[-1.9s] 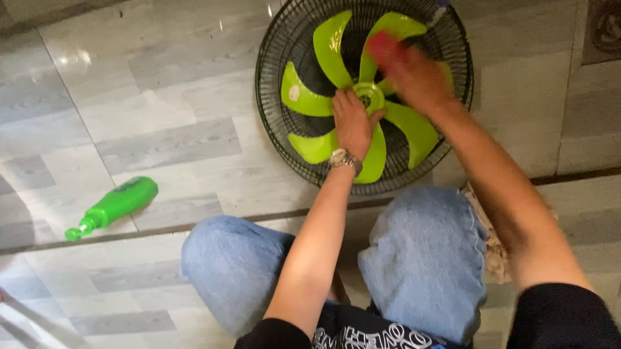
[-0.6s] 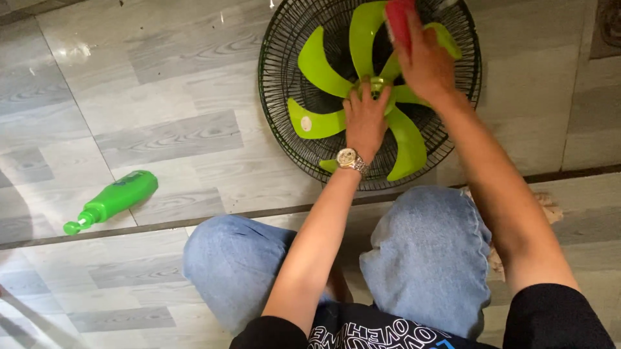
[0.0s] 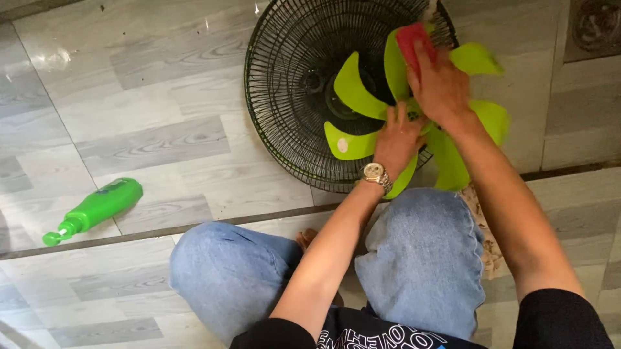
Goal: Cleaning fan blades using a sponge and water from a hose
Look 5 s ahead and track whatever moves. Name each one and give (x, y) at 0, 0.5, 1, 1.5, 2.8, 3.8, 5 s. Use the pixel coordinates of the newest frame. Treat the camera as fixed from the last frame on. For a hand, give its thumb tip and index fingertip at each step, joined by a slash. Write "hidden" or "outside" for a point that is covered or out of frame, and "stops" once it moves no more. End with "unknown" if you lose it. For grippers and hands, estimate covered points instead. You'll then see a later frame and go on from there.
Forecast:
lime green fan blade: (414, 115) (407, 116) (406, 113) (406, 112) (395, 108) (392, 106) (414, 114)
pink scrub brush: (415, 47) (384, 47) (393, 29) (408, 23) (450, 30) (334, 76) (450, 37)
left hand: (419, 137)/(423, 116) (419, 133)/(421, 108) (418, 134)/(420, 109) (412, 133)/(417, 105) (403, 128)/(395, 86) (401, 123)/(398, 109) (407, 125)/(410, 105)
right hand: (415, 62)/(428, 34) (393, 58)/(395, 35) (395, 64)/(394, 35) (389, 51)/(398, 38) (451, 32)/(459, 6) (339, 73)/(351, 57) (442, 59)/(458, 25)

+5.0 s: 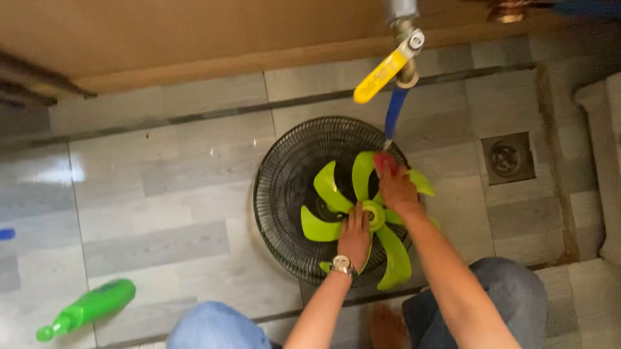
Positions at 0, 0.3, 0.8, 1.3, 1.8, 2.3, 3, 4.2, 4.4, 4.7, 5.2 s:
pink scrub brush: (385, 165) (385, 163) (382, 165) (376, 162) (372, 161) (378, 161) (391, 149) (386, 156) (378, 158) stops
right hand: (383, 178)/(389, 158) (380, 175)/(390, 159) (372, 166)/(387, 156) (360, 166)/(378, 160) (363, 171)/(375, 162) (367, 179)/(376, 157) (383, 158)/(397, 142) (374, 154)/(376, 169) (369, 175)/(373, 158) (367, 151)/(378, 165) (365, 154)/(369, 164)

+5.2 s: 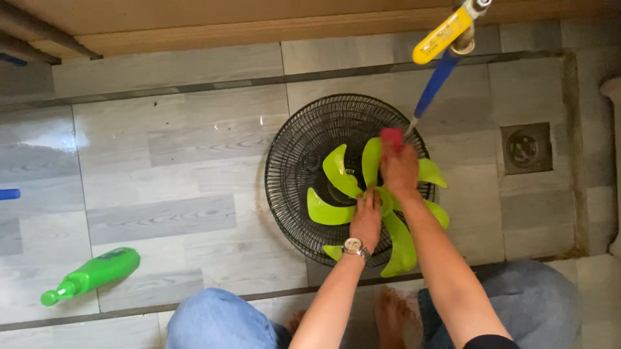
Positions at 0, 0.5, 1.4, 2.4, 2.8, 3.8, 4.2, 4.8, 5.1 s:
lime green fan blade: (378, 202) (378, 202) (376, 201) (379, 189) (381, 190) (377, 196) stops
pink scrub brush: (392, 141) (393, 147) (396, 152) (397, 114) (395, 125) (393, 139) (393, 137) (387, 142) (392, 138)
left hand: (369, 209)/(373, 192) (373, 210)/(375, 191) (369, 209)/(373, 189) (379, 212)/(377, 191) (376, 212)/(379, 189) (384, 233)/(381, 203) (381, 232)/(377, 201) stops
right hand: (377, 136)/(378, 148) (383, 159)/(397, 146) (396, 167)/(401, 150) (413, 111)/(402, 116) (395, 125)/(399, 126) (389, 146)/(401, 134) (392, 151)/(395, 132) stops

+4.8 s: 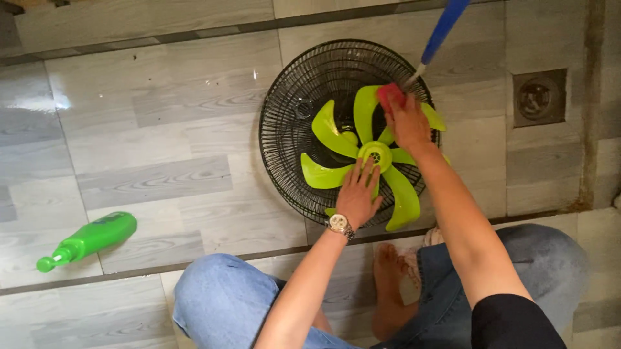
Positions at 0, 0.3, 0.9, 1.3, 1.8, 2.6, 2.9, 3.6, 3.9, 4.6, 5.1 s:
lime green fan blade: (375, 157) (374, 156) (369, 140) (370, 149) (374, 153) (379, 159) (375, 151) (365, 150) (358, 152) (364, 148) (364, 150)
pink scrub brush: (391, 98) (397, 93) (397, 72) (383, 90) (384, 79) (410, 86) (402, 53) (388, 53) (399, 78) (360, 92) (385, 87)
left hand: (380, 196)/(378, 165) (380, 194)/(378, 163) (375, 186)/(372, 155) (376, 188)/(375, 156) (380, 193)/(377, 164) (372, 177)/(386, 159) (376, 165)/(387, 153) (372, 160)/(383, 141) (363, 168)/(371, 139) (359, 162)/(362, 143) (364, 164)/(360, 141)
right hand: (392, 108)/(397, 91) (397, 107)/(400, 87) (391, 90)/(395, 68) (382, 96)/(398, 74) (366, 94)/(379, 89) (414, 77)/(414, 76) (418, 48)/(401, 51) (407, 47)/(392, 47) (411, 70)/(400, 72) (361, 106)/(366, 85) (376, 103)/(381, 81)

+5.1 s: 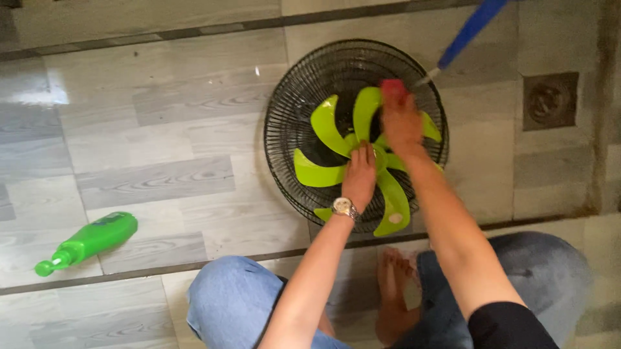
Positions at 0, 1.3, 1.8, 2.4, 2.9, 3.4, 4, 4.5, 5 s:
pink scrub brush: (393, 93) (377, 97) (404, 98) (373, 97) (417, 83) (404, 89) (418, 88) (408, 89) (423, 68)
left hand: (370, 171)/(367, 147) (363, 173)/(365, 151) (367, 174)/(366, 145) (369, 174)/(366, 145) (370, 172)/(367, 141) (371, 173)/(370, 140) (382, 134)/(370, 108) outside outside
right hand: (382, 109)/(389, 86) (373, 110)/(383, 86) (390, 113)/(400, 93) (373, 105)/(392, 93) (425, 80)/(413, 84) (392, 87)/(404, 88) (425, 77)/(415, 86) (416, 64)/(395, 69) (429, 59)/(411, 58)

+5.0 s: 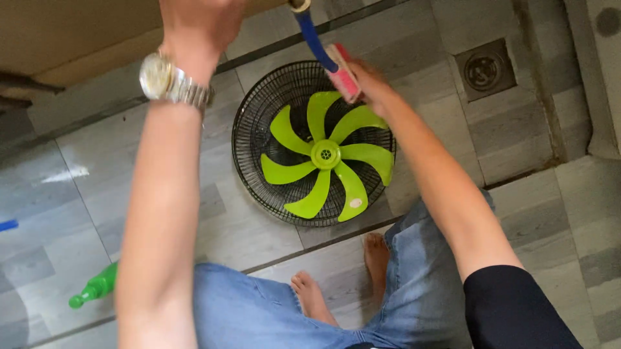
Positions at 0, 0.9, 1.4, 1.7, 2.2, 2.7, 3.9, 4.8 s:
lime green fan blade: (326, 154) (322, 161) (328, 161) (329, 167) (329, 166) (334, 167) (276, 178) (278, 177)
pink scrub brush: (343, 73) (348, 98) (326, 106) (330, 116) (342, 112) (348, 104) (278, 169) (248, 160)
left hand: outside (337, 170)/(334, 148) (339, 171)/(340, 153) (340, 180)/(343, 163) (341, 178)/(341, 162) (342, 178)/(342, 155) (267, 187)/(250, 170) (258, 169)/(258, 153)
right hand: (341, 65)/(333, 67) (337, 99)/(346, 98) (325, 95)/(341, 94) (332, 118)/(343, 117) (334, 119)/(344, 111) (342, 103)/(350, 98) (280, 175)/(275, 156) (256, 160)/(248, 136)

